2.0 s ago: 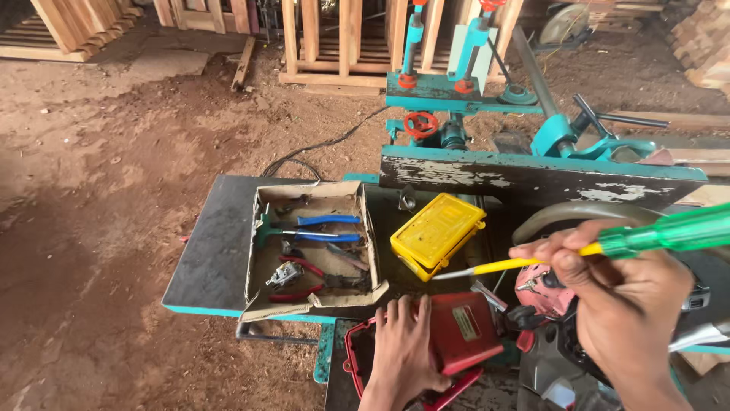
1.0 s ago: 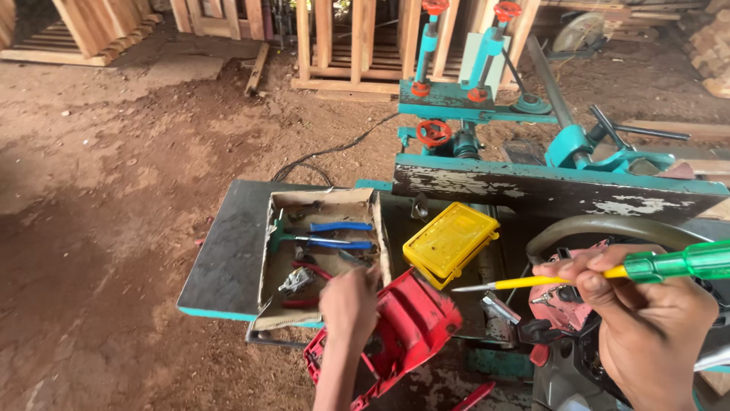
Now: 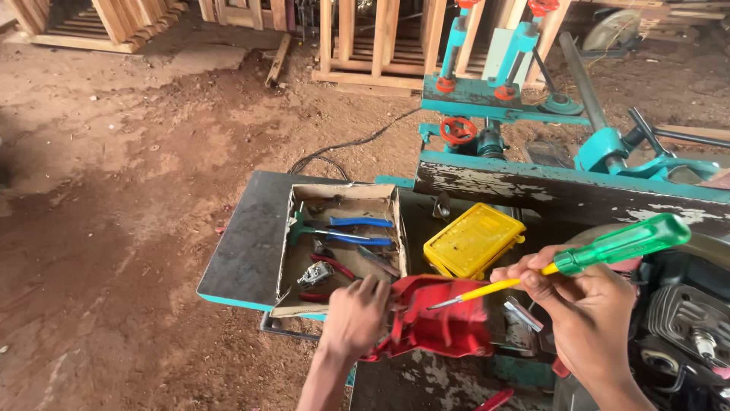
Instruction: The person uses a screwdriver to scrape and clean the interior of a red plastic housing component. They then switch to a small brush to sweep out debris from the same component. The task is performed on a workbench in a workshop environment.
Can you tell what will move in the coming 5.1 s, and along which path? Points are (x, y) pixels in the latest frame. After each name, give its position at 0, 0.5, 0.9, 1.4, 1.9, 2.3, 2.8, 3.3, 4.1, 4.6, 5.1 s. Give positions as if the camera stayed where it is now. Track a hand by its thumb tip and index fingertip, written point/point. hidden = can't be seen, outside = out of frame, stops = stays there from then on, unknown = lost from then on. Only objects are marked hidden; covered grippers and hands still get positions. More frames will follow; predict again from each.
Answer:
red plastic housing: (431, 320) (478, 325) (475, 327) (472, 325) (471, 325) (441, 309) (396, 266) (395, 258) (414, 264) (418, 271) (417, 262)
green and yellow screwdriver: (559, 266) (557, 274) (541, 238) (562, 237) (549, 275) (561, 268) (580, 276) (544, 271) (535, 275) (517, 275) (502, 304)
left hand: (388, 294)/(379, 292) (403, 297)/(401, 292) (399, 298)/(399, 293) (396, 299)/(398, 301) (396, 303)/(397, 299) (376, 302)/(369, 301) (353, 309)/(356, 298) (360, 290)/(361, 298) (388, 300)/(370, 298) (391, 303)/(365, 279) (418, 287)/(432, 246)
right hand: (530, 274)/(533, 267) (521, 276)/(523, 273) (502, 248)/(522, 235) (525, 250)/(548, 231) (518, 268)/(533, 270) (519, 281)/(537, 268) (530, 277)/(549, 268) (505, 281)/(518, 271) (496, 280)/(504, 269) (510, 286)/(527, 259) (448, 278)/(438, 239)

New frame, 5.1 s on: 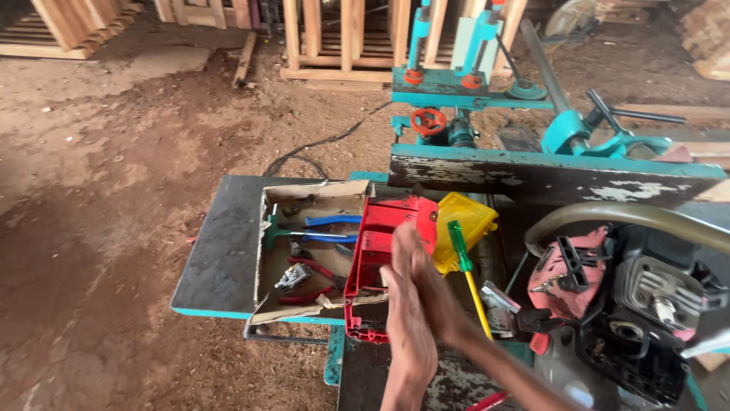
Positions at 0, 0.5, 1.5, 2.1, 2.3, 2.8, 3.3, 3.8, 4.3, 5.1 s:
red plastic housing: (383, 253) (394, 259) (385, 260) (383, 259) (383, 263) (402, 258) (393, 258) (388, 264) (399, 268) (388, 275)
red-handled paintbrush: (486, 402) (456, 338) (422, 265) (413, 244) (412, 247) (391, 270) (392, 272) (402, 249) (423, 219) (383, 236)
left hand: (384, 279)/(398, 236) (403, 295)/(344, 259) (368, 288)/(350, 257) (361, 292)/(348, 269) (368, 293)/(350, 278) (362, 295)/(353, 281) (357, 298)/(351, 285) (354, 285)/(345, 286) (353, 281)/(341, 268) (351, 267)/(340, 263)
right hand: (413, 267)/(403, 228) (439, 410)/(430, 396) (415, 259)/(401, 250) (411, 252)/(411, 246) (416, 259)/(412, 250) (399, 268)/(404, 265) (397, 263)/(401, 262) (411, 243)/(415, 247) (425, 221)/(430, 219) (397, 241)/(402, 239)

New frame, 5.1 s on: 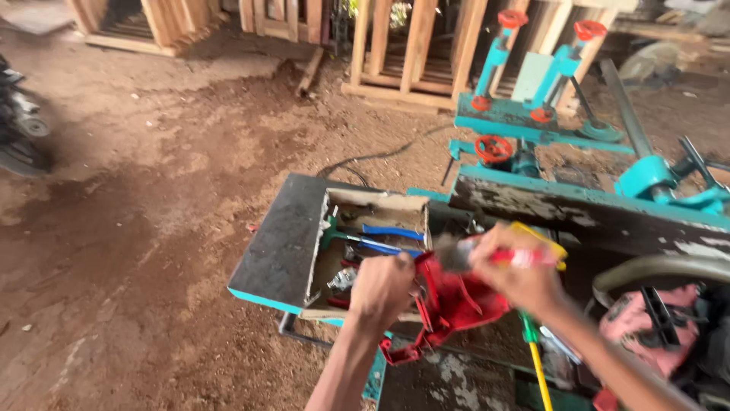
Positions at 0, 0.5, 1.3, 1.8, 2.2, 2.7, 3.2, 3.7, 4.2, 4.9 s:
red plastic housing: (454, 301) (454, 299) (466, 305) (455, 297) (457, 295) (462, 293) (459, 289) (462, 287) (466, 297) (457, 298)
red-handled paintbrush: (490, 256) (474, 266) (492, 243) (480, 270) (493, 274) (511, 279) (499, 294) (505, 292) (479, 304) (470, 317)
left hand: (415, 284)/(404, 278) (414, 276)/(406, 274) (416, 288)/(407, 279) (411, 282)/(409, 280) (418, 283)/(418, 277) (411, 282)/(411, 277) (414, 281)/(414, 277) (421, 303)/(413, 290) (406, 318)/(404, 303) (403, 311)/(398, 287)
right hand: (474, 266)/(481, 265) (457, 269)/(468, 267) (477, 255)/(484, 254) (466, 286)/(475, 280) (483, 298)/(493, 291) (491, 280)/(499, 285) (478, 292)/(481, 293) (480, 295)/(482, 301) (462, 314)/(468, 314) (450, 323)/(457, 327)

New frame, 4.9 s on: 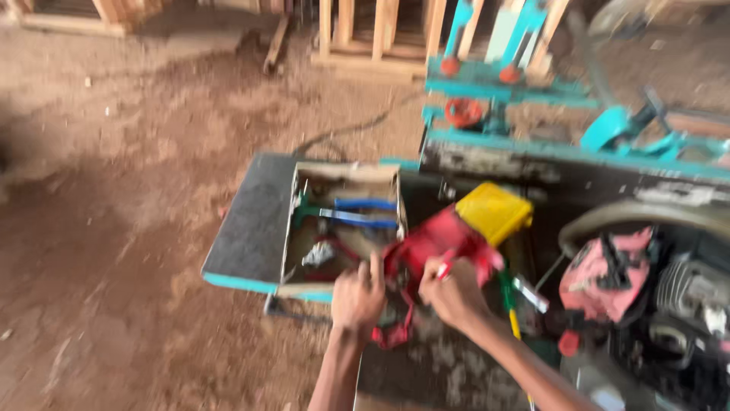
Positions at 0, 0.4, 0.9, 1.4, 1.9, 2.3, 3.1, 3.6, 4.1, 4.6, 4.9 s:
red plastic housing: (431, 260) (428, 258) (430, 272) (436, 299) (437, 287) (438, 290) (436, 295) (446, 307) (442, 292) (442, 296) (444, 298)
red-handled paintbrush: (443, 276) (456, 270) (451, 271) (465, 265) (436, 284) (439, 286) (485, 277) (469, 250) (466, 269) (470, 267) (469, 262)
left hand: (382, 279)/(375, 257) (382, 277)/(373, 259) (387, 284)/(372, 266) (393, 292)/(382, 278) (392, 291)/(382, 270) (393, 294)/(378, 274) (389, 297)/(387, 284) (403, 311)/(391, 286) (397, 307)/(391, 295) (401, 298)/(394, 301) (407, 313)/(390, 306)
right hand: (425, 284)/(431, 287) (439, 294)/(442, 299) (443, 280)/(445, 286) (442, 274)/(444, 275) (426, 298)/(430, 306) (430, 285)/(435, 288) (466, 264)/(474, 257) (449, 253)/(451, 249) (445, 256)/(447, 261) (443, 254)/(446, 252) (444, 256)/(447, 268)

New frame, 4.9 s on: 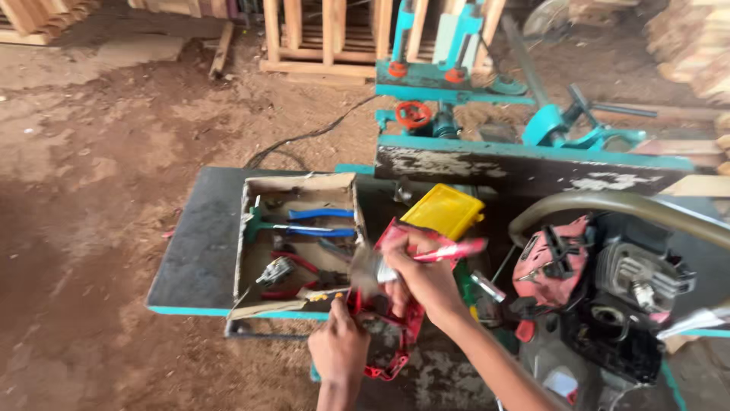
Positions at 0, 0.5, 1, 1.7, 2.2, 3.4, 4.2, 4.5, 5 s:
red plastic housing: (397, 297) (395, 295) (409, 282) (412, 288) (404, 290) (395, 294) (393, 291) (388, 290) (369, 250)
red-handled paintbrush: (415, 259) (400, 255) (390, 274) (475, 210) (446, 225) (426, 292) (466, 279) (409, 312) (451, 299)
left hand: (362, 316)/(344, 311) (352, 315)/(342, 311) (358, 313)/(344, 302) (369, 306)/(357, 306) (351, 309)/(342, 307) (354, 307)/(348, 293) (344, 303)/(340, 281) (352, 304)/(344, 282) (345, 288)/(335, 287)
right hand: (390, 256)/(395, 268) (378, 248)/(384, 242) (362, 277)/(365, 277) (442, 198)/(436, 199) (422, 220)/(416, 216) (402, 297)/(409, 293) (438, 288)/(451, 290) (387, 310)/(398, 301) (421, 280)/(423, 273)

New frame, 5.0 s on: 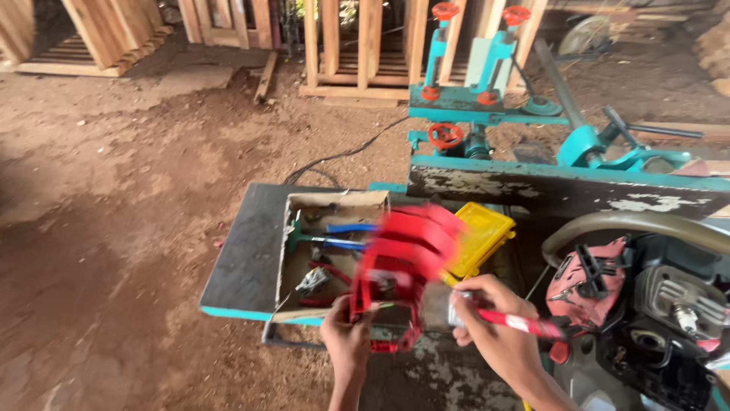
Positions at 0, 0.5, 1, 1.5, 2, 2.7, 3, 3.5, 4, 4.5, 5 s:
red plastic housing: (401, 265) (371, 246) (381, 247) (384, 246) (384, 248) (383, 244) (374, 253) (373, 260) (373, 261) (376, 259) (378, 258)
red-handled paintbrush: (485, 316) (425, 300) (432, 279) (427, 284) (440, 298) (417, 334) (437, 325) (432, 308) (437, 309) (434, 318) (426, 296)
left hand: (378, 300)/(368, 299) (360, 282)/(356, 282) (368, 284)/(362, 285) (370, 288)/(362, 288) (355, 280)/(377, 288) (359, 281)/(373, 304) (352, 286)/(369, 307) (356, 292)/(369, 318) (357, 296)/(371, 323) (362, 296)/(374, 313) (366, 297)/(374, 306)
right hand: (455, 296)/(457, 289) (402, 300)/(412, 299) (417, 292)/(431, 304) (415, 288)/(426, 298) (419, 290)/(425, 290) (399, 335)/(392, 326) (432, 327)/(431, 318) (422, 306)/(422, 299) (424, 299)/(422, 287) (419, 310)/(416, 304) (405, 293)/(406, 275)

